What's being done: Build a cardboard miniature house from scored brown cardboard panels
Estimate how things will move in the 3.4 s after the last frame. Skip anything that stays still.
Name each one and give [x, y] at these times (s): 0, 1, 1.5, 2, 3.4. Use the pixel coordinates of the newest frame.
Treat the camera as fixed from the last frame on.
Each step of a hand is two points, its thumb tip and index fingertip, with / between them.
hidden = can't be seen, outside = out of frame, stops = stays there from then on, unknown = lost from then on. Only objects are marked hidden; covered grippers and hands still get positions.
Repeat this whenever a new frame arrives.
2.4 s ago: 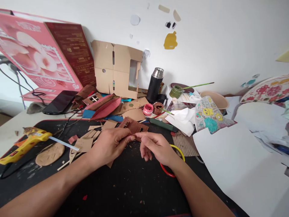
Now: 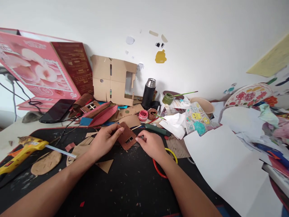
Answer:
left hand: [125, 128]/[121, 136] [77, 124]/[84, 133] unknown

